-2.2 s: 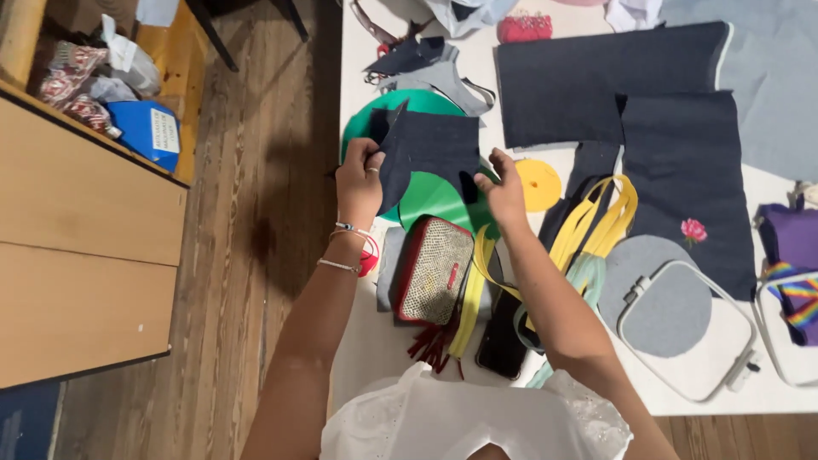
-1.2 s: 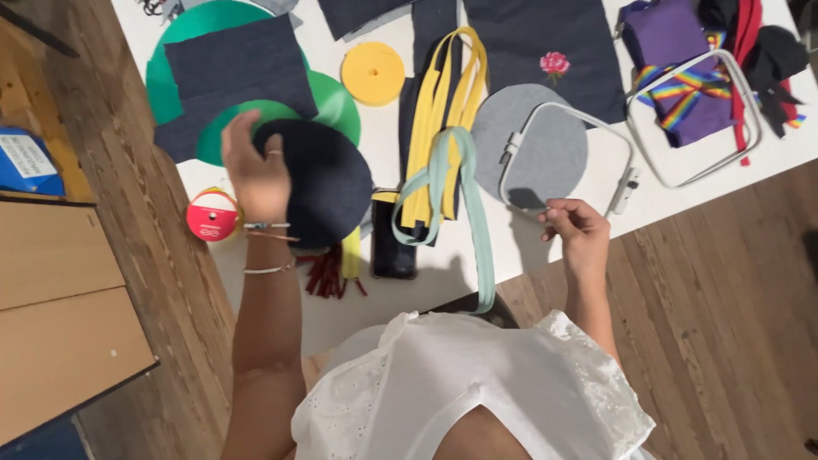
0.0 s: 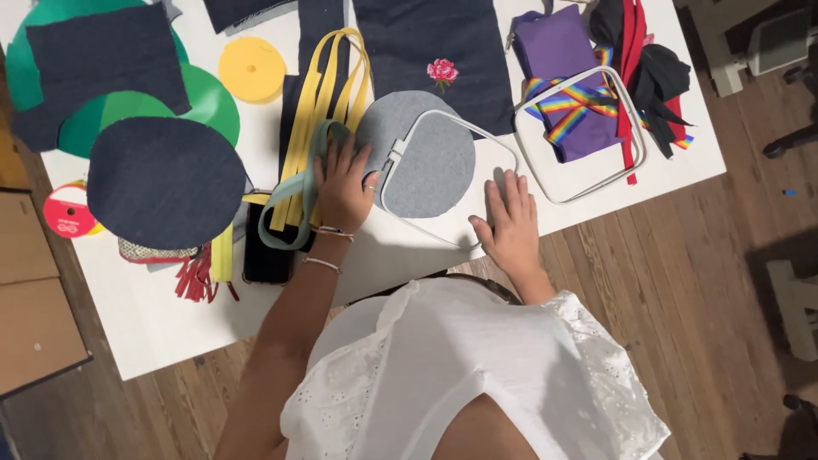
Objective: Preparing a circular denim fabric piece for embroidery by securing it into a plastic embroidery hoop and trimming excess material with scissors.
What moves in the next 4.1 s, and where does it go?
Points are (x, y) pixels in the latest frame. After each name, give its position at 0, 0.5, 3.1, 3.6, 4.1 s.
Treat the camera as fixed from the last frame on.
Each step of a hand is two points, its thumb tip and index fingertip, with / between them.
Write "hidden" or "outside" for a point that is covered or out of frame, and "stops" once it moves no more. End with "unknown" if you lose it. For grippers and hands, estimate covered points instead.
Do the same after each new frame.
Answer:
large dark denim sheet: (247, 10) (247, 10) hidden (419, 49) (416, 129)
right hand: (472, 216)/(497, 178) (474, 212)/(490, 180) (436, 97)/(397, 77) (561, 25)/outside (514, 202)/(547, 156)

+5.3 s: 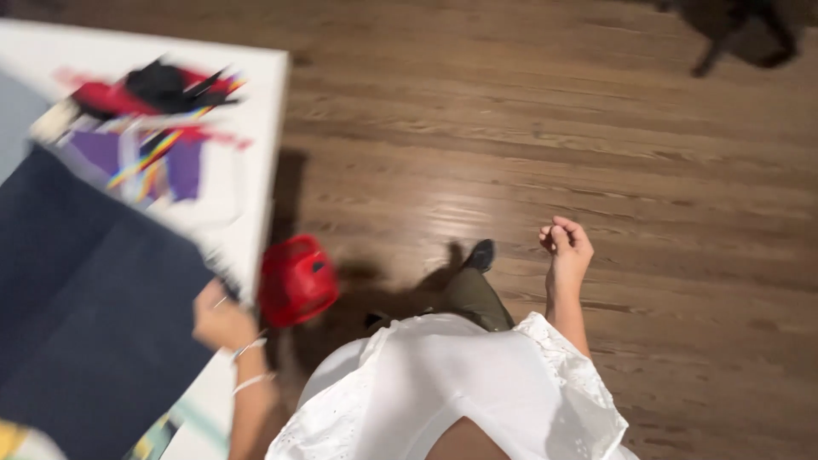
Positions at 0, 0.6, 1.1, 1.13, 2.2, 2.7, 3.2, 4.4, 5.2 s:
large dark denim sheet: (89, 307) hidden hidden hidden hidden hidden hidden hidden (188, 287)
red and black scissors: hidden hidden hidden hidden outside outside outside outside (514, 307)
left hand: (215, 286)/(220, 278) (354, 149)/(332, 135) outside outside outside outside outside outside (518, 365)/(496, 360)
right hand: (554, 225)/(556, 217) (760, 95)/(757, 92) outside outside unknown

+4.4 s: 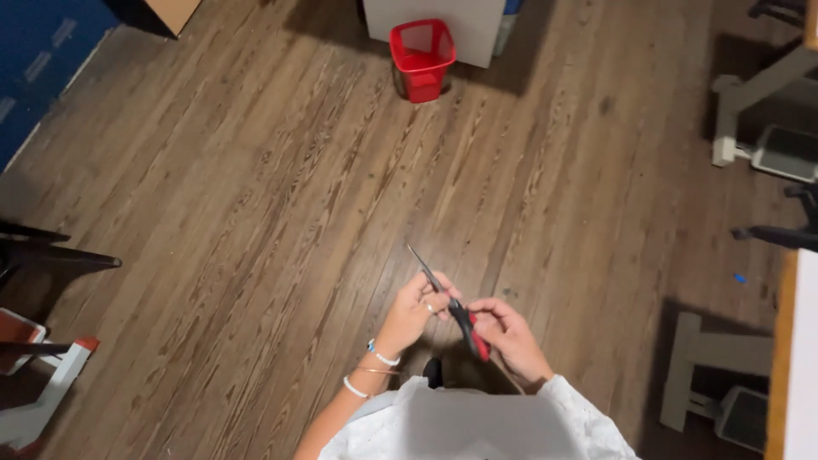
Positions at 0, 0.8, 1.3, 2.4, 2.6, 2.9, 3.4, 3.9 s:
red and black scissors: (458, 313) (370, 3) outside outside outside stops
left hand: (447, 295)/(451, 288) outside outside outside outside outside outside outside
right hand: (478, 323)/(472, 312) (380, 31)/(380, 11) outside outside outside outside outside outside

